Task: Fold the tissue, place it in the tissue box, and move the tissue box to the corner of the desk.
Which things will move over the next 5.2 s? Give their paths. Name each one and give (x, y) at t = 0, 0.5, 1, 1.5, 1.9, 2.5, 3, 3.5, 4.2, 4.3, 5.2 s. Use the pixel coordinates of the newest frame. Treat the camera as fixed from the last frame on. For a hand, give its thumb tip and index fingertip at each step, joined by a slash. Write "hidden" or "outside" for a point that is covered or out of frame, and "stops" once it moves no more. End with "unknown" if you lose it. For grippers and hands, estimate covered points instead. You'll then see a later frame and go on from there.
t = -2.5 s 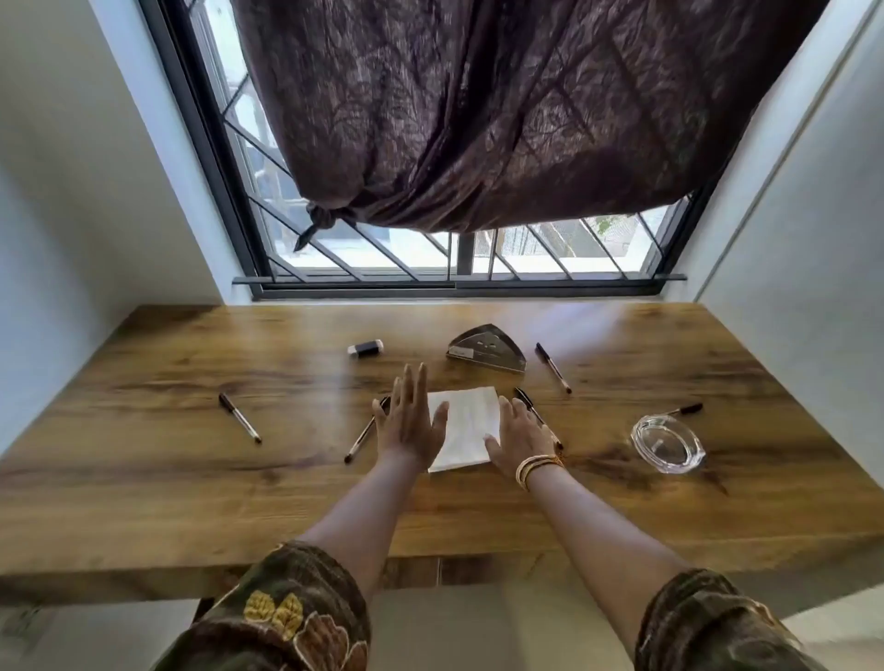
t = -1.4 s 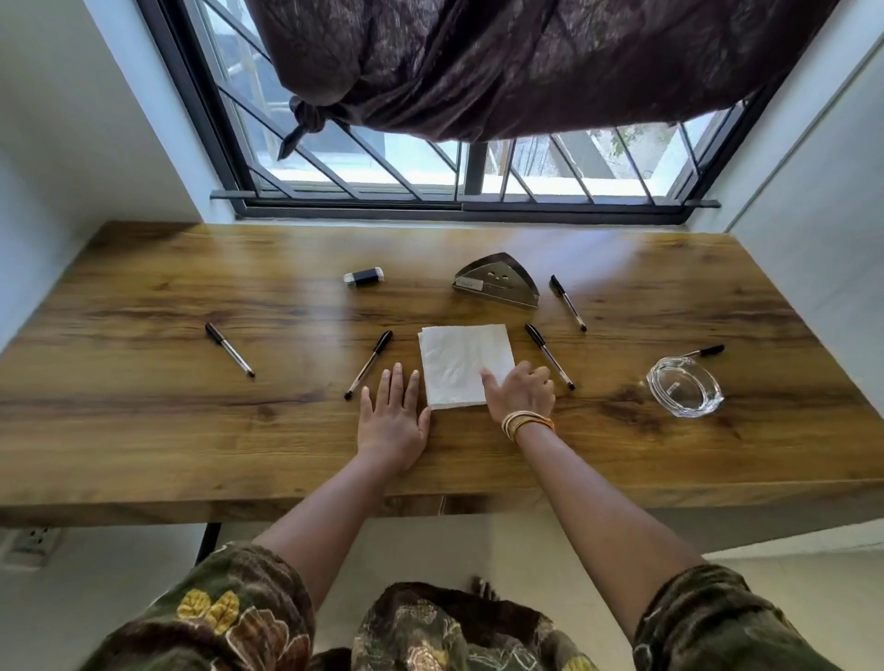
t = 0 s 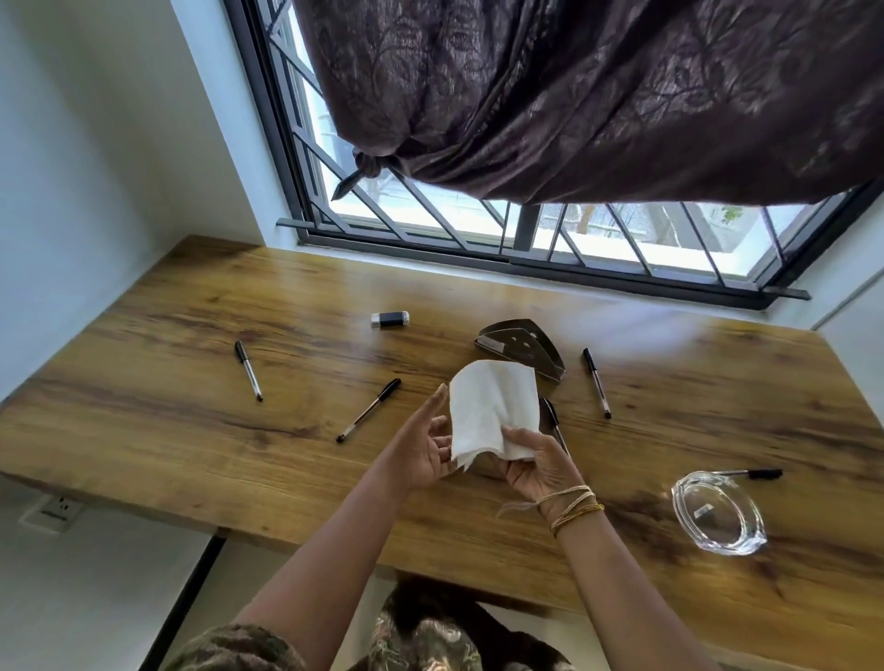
white paper tissue: (493, 408) (460, 412) (448, 413) (434, 397) (454, 383) (475, 402) (508, 342) (526, 313) (527, 321) (526, 324) (531, 333)
left hand: (454, 388)/(461, 424) (447, 401)/(445, 401) (432, 400)/(441, 406) (431, 388)/(455, 408) (424, 375)/(471, 387) (472, 379)/(455, 350) (489, 333)/(477, 328) (496, 320)/(491, 309) (494, 326)/(489, 322) (493, 330)/(488, 325) (492, 347)/(494, 322)
right hand: (496, 430)/(493, 416) (478, 422)/(484, 417) (470, 416)/(474, 404) (428, 425)/(434, 409) (436, 396)/(461, 378) (487, 389)/(473, 394) (526, 352)/(530, 356) (559, 326)/(557, 320) (557, 341)/(557, 331) (555, 347)/(559, 335) (546, 382)/(575, 350)

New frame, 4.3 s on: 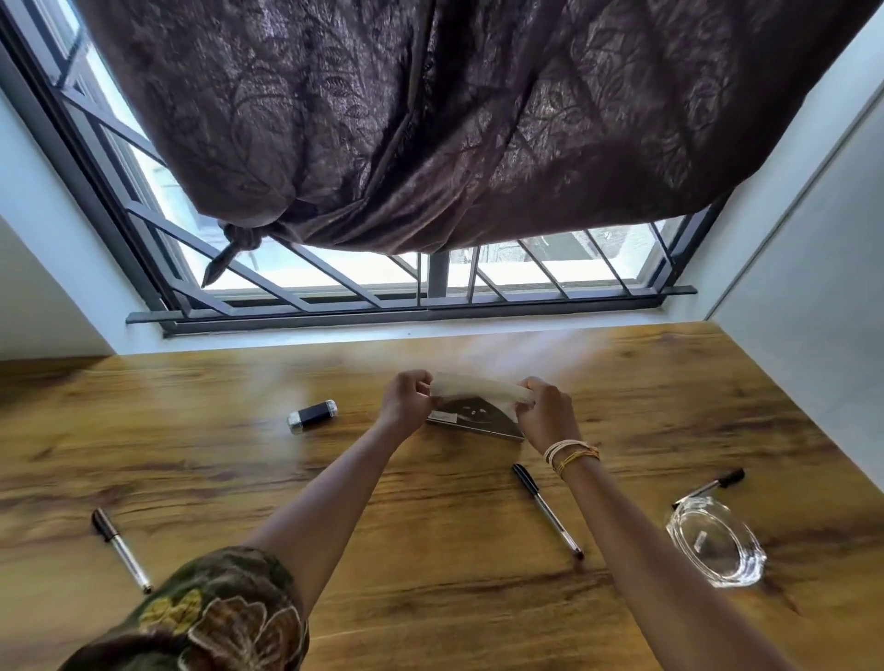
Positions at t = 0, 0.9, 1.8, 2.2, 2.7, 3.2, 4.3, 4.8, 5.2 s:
white paper tissue: (478, 389) (484, 396) (446, 367) (322, 379) (36, 429) outside outside outside outside
metal tissue holder: (477, 416) (478, 414) (446, 381) (325, 395) (55, 432) outside outside outside outside
left hand: (440, 401)/(434, 397) (443, 420)/(437, 388) (409, 401)/(406, 392) (300, 425)/(294, 427) (35, 469)/(28, 480) outside outside (31, 494)/outside (182, 536)/(129, 521)
right hand: (515, 407)/(514, 392) (512, 444)/(531, 400) (484, 393)/(505, 371) (371, 386)/(380, 370) (147, 438)/(131, 441) (78, 428)/(49, 427) (144, 444)/(119, 445) (180, 481)/(163, 470) (308, 539)/(288, 515)

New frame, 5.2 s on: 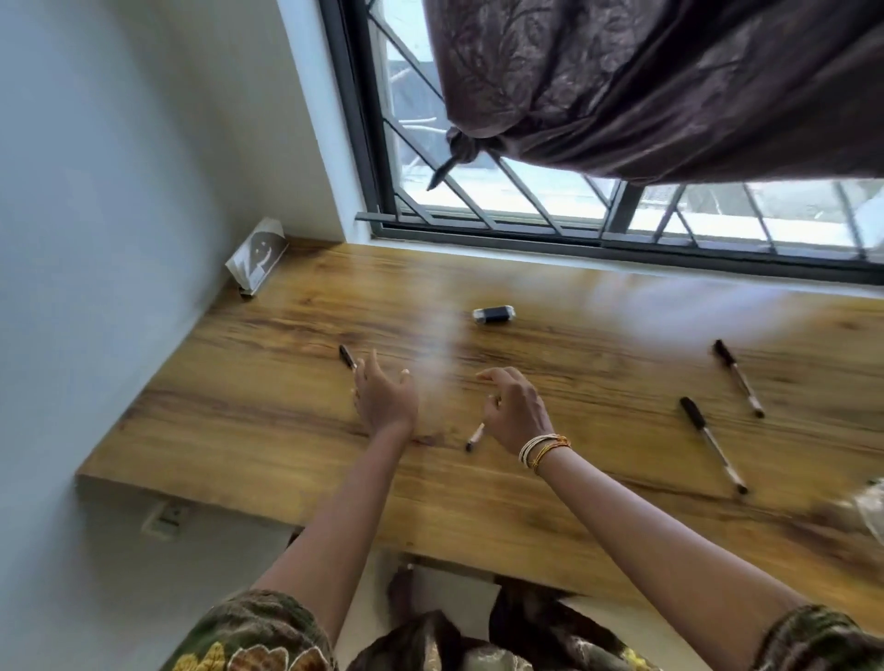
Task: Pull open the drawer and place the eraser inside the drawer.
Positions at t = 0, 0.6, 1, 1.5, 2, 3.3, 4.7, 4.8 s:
left hand: (403, 372)/(369, 353) (505, 440)/(500, 408) (582, 533)/(584, 497) (588, 558)/(588, 510) (587, 559)/(588, 512) outside outside outside
right hand: (495, 399)/(479, 378) (574, 468)/(565, 439) (627, 610)/(614, 615) (758, 646)/(694, 615) (799, 653)/(703, 610) outside outside outside

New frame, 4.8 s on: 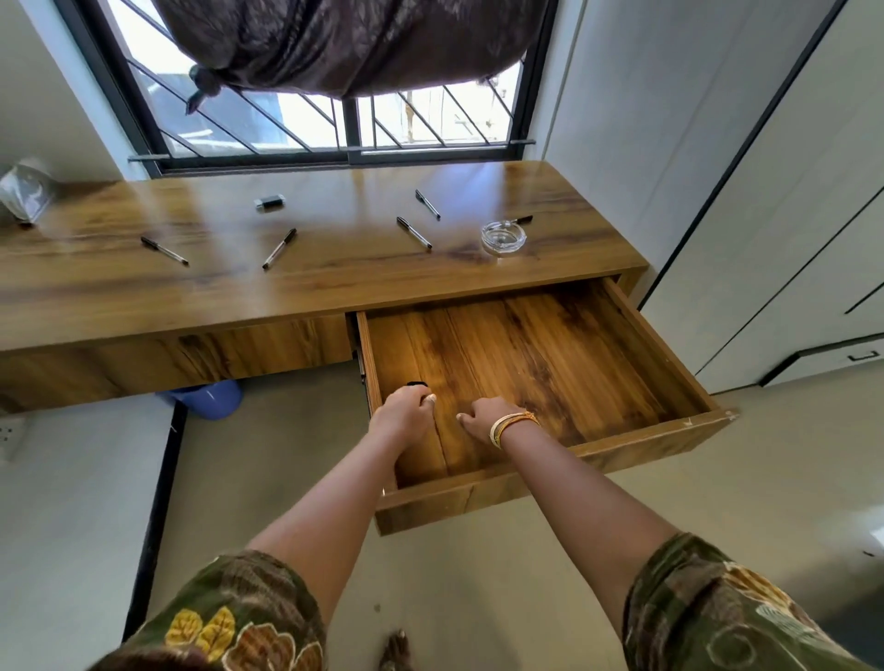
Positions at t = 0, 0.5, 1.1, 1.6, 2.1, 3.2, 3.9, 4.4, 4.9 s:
white eraser in black sleeve: (269, 202) (269, 202) (269, 202) (269, 202) (265, 202) (304, 215) (401, 321) (399, 345) (400, 348)
left hand: (433, 394)/(430, 389) (352, 310)/(346, 304) (276, 255)/(271, 252) (242, 242)/(237, 239) (246, 249)/(239, 240) (243, 249)/(238, 237) (382, 294)/(369, 273) (385, 301)/(374, 271) (386, 301)/(374, 270)
right hand: (460, 415)/(477, 421) (386, 323)/(394, 322) (318, 258)/(322, 260) (296, 237)/(300, 230) (271, 219)/(263, 194) (289, 216)/(301, 209) (401, 322)/(398, 317) (398, 335)/(409, 343) (417, 345)/(416, 348)

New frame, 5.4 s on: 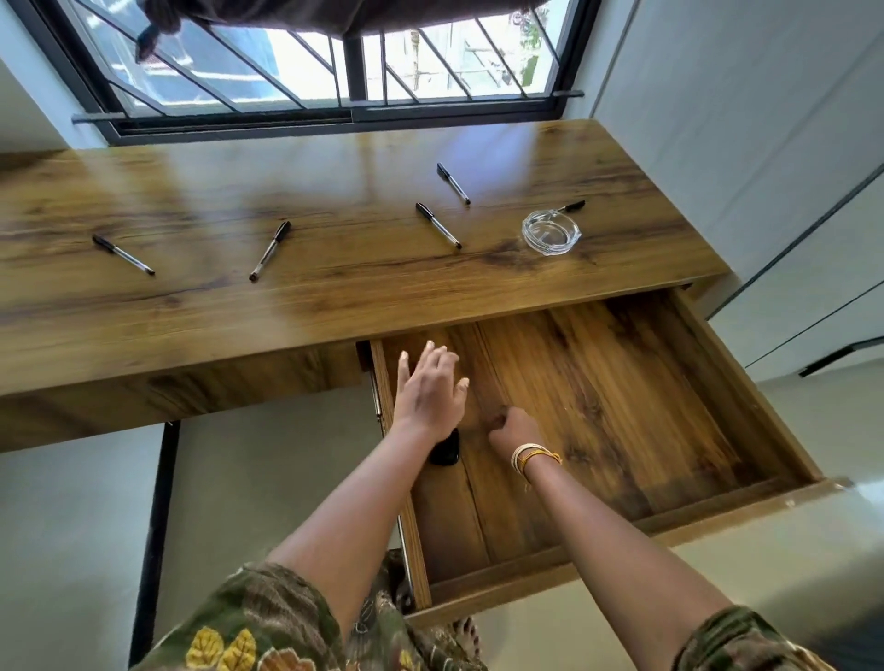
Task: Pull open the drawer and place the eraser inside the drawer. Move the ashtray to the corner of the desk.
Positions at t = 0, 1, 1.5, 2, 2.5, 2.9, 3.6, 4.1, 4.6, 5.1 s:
clear glass ashtray: (550, 231) (550, 231) (550, 231) (553, 235) (482, 253) (344, 275) (29, 260) outside outside outside
left hand: (463, 377)/(454, 352) (456, 385)/(445, 359) (442, 299)/(433, 272) (415, 289)/(411, 263) (413, 287)/(411, 267) (317, 269)/(321, 276) (8, 265)/(22, 263) outside outside outside
right hand: (494, 433)/(495, 424) (498, 410)/(490, 402) (518, 269)/(524, 276) (555, 251)/(550, 264) (487, 271)/(499, 264) (354, 283)/(369, 271) (47, 259)/(57, 252) outside outside outside

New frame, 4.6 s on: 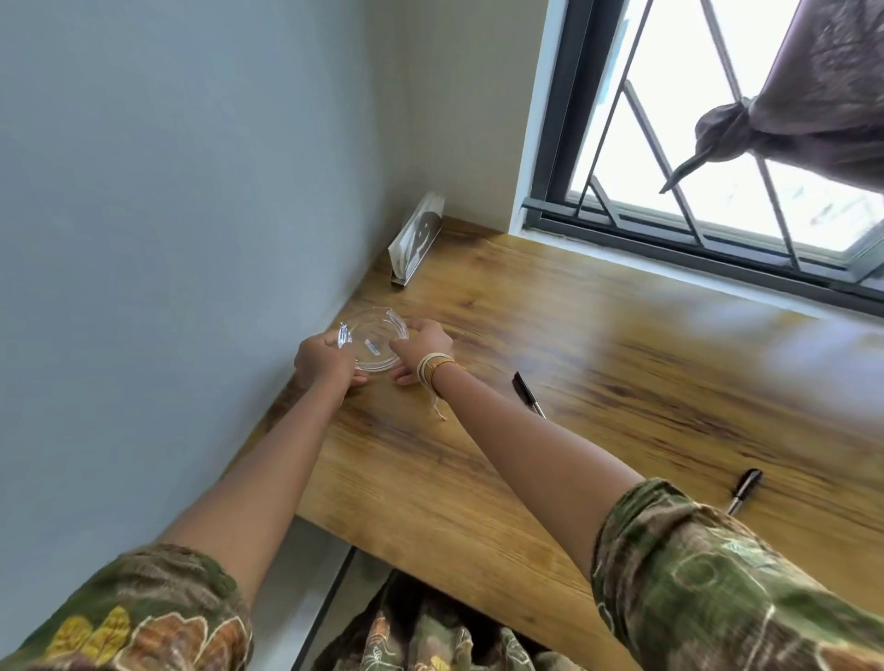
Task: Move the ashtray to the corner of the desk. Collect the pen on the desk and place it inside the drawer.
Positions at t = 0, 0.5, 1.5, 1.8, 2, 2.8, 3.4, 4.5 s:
black-capped clear pen: (530, 400) (530, 400) (582, 431) (623, 462) (639, 451) (809, 519) (845, 534) outside
black-capped clear pen: (736, 504) (736, 504) (736, 504) (733, 507) (730, 503) (835, 534) (878, 553) outside
left hand: (348, 348)/(344, 339) (376, 355)/(369, 335) (590, 430)/(592, 435) (635, 443)/(642, 447) (654, 435)/(663, 434) (856, 532)/(857, 528) outside outside
right hand: (394, 345)/(401, 325) (431, 356)/(430, 344) (585, 473)/(587, 475) (700, 509)/(732, 520) (723, 520)/(729, 519) outside outside outside

